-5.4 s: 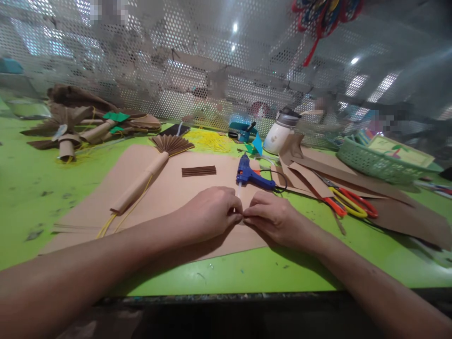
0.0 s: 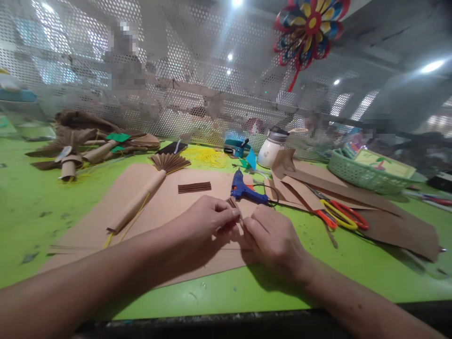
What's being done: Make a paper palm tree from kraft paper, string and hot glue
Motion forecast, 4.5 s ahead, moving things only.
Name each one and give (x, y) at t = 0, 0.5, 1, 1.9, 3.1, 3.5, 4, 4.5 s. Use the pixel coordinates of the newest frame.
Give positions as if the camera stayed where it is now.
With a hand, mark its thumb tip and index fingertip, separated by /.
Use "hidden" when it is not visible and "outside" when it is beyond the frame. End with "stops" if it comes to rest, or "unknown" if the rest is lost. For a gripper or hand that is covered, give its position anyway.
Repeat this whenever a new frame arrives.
pleated kraft paper piece: (238, 215) (237, 214) (237, 231) (236, 236) (239, 238) (237, 239) (240, 238) (237, 233)
left hand: (243, 215)/(237, 231) (243, 218)/(238, 222) (244, 233)/(240, 248) (236, 245)/(244, 247) (232, 237)/(228, 251) (229, 237)/(227, 250) (225, 237)/(220, 251) (233, 234)/(229, 245)
right hand: (245, 227)/(250, 241) (235, 239)/(240, 243) (252, 212)/(249, 221) (249, 222)/(255, 231) (244, 240)/(242, 245) (250, 239)/(246, 247) (256, 238)/(249, 246) (245, 238)/(245, 243)

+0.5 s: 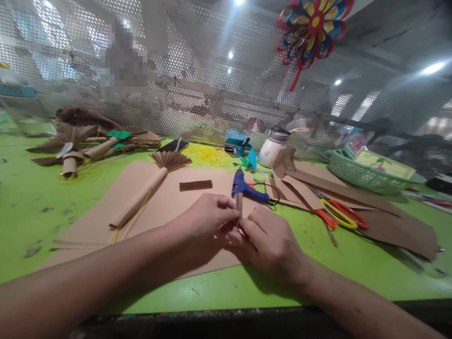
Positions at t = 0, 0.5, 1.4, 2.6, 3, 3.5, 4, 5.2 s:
pleated kraft paper piece: (239, 212) (239, 229) (237, 233) (240, 235) (239, 236) (241, 235) (238, 230) (242, 213)
left hand: (245, 215)/(240, 219) (246, 231)/(241, 245) (237, 242)/(246, 244) (233, 234)/(229, 248) (231, 234)/(228, 247) (226, 234)/(222, 248) (235, 231)/(231, 242) (240, 230)/(238, 239)
right hand: (237, 236)/(242, 240) (254, 210)/(250, 219) (250, 220)/(256, 229) (245, 238)/(243, 243) (252, 237)/(247, 245) (257, 236)/(250, 243) (246, 235)/(246, 241) (244, 210)/(247, 222)

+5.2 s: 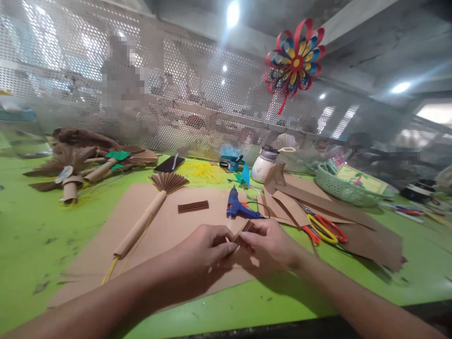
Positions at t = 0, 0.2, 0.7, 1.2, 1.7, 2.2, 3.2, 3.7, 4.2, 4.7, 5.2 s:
pleated kraft paper piece: (239, 236) (231, 233) (226, 224) (229, 224) (229, 225) (228, 226) (228, 226) (226, 237) (230, 245) stops
pleated kraft paper piece: (193, 206) (193, 206) (193, 206) (193, 206) (193, 206) (193, 206) (193, 206) (193, 206) (194, 208) (200, 208) (234, 226)
left hand: (236, 253)/(235, 261) (233, 234)/(229, 249) (229, 223)/(231, 238) (228, 225)/(225, 237) (226, 222)/(224, 234) (232, 221)/(227, 239) (225, 222)/(226, 224) (225, 232)/(228, 240) (193, 207)/(190, 212) (195, 209)/(193, 218) (233, 230)/(234, 230)
right hand: (240, 236)/(243, 245) (235, 229)/(239, 240) (234, 222)/(235, 234) (235, 225)/(234, 234) (236, 227)/(234, 234) (235, 229)/(238, 248) (234, 234)/(237, 246) (249, 211)/(252, 229) (240, 222)/(245, 239) (239, 222)/(241, 237) (235, 226)/(239, 236)

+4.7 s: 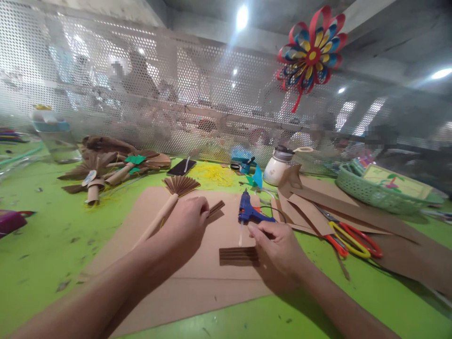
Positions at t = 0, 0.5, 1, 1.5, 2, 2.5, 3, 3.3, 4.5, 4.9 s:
pleated kraft paper piece: (211, 212) (247, 232) (242, 239) (241, 241) (247, 238) (246, 228) (248, 230) (247, 230) (244, 225) (247, 230)
left hand: (206, 212)/(204, 222) (245, 237)/(246, 237) (246, 235)/(242, 243) (245, 231)/(241, 241) (248, 232)/(245, 256) (241, 229)/(237, 238) (240, 232)/(238, 240) (241, 229)/(237, 240) (236, 233)/(238, 237) (241, 233)/(239, 242)
right hand: (252, 228)/(255, 245) (248, 233)/(252, 244) (245, 240)/(249, 251) (246, 240)/(251, 252) (253, 241)/(248, 241) (251, 245)/(243, 241) (250, 241)/(247, 245) (250, 242)/(246, 244) (256, 234)/(252, 207) (254, 235)/(250, 225)

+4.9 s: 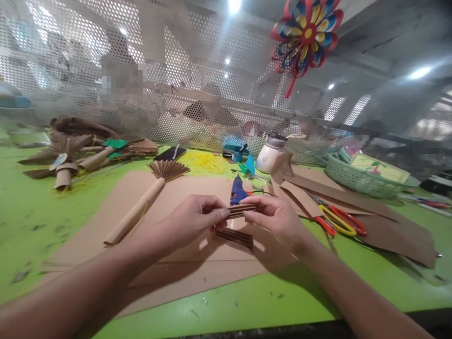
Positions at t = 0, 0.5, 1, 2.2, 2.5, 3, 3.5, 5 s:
pleated kraft paper piece: (237, 210) (232, 216) (231, 215) (226, 213) (222, 217) (222, 214) (231, 225) (223, 202)
left hand: (231, 214)/(228, 224) (230, 220)/(230, 225) (226, 216)/(220, 225) (232, 209)/(226, 222) (223, 201)/(218, 213) (223, 196)/(219, 209) (235, 214)/(233, 220) (224, 194)/(226, 199)
right hand: (244, 215)/(240, 206) (237, 221)/(233, 216) (241, 211)/(238, 215) (235, 217)/(244, 229) (233, 225)/(243, 235) (233, 226)/(244, 239) (242, 208)/(243, 217) (256, 191)/(253, 202)

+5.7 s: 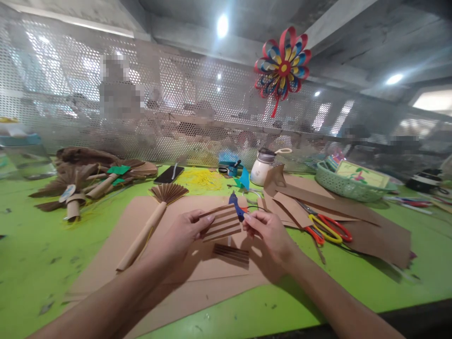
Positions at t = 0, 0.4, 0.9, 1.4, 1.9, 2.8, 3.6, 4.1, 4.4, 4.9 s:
pleated kraft paper piece: (221, 222) (221, 223) (221, 223) (221, 223) (221, 222) (222, 222) (230, 229) (227, 227) stops
left hand: (220, 216)/(222, 221) (221, 217)/(224, 221) (220, 217)/(224, 222) (220, 217)/(224, 221) (219, 217)/(224, 219) (220, 217)/(225, 220) (230, 232)/(225, 245) (225, 223)/(225, 240) (224, 222)/(230, 236) (227, 223)/(229, 238)
right hand: (244, 216)/(245, 228) (245, 217)/(246, 229) (244, 217)/(245, 229) (244, 218)/(246, 231) (244, 218)/(245, 230) (236, 227)/(238, 235) (245, 220)/(245, 228) (245, 218)/(244, 228) (245, 216)/(242, 230) (237, 230)/(236, 234)

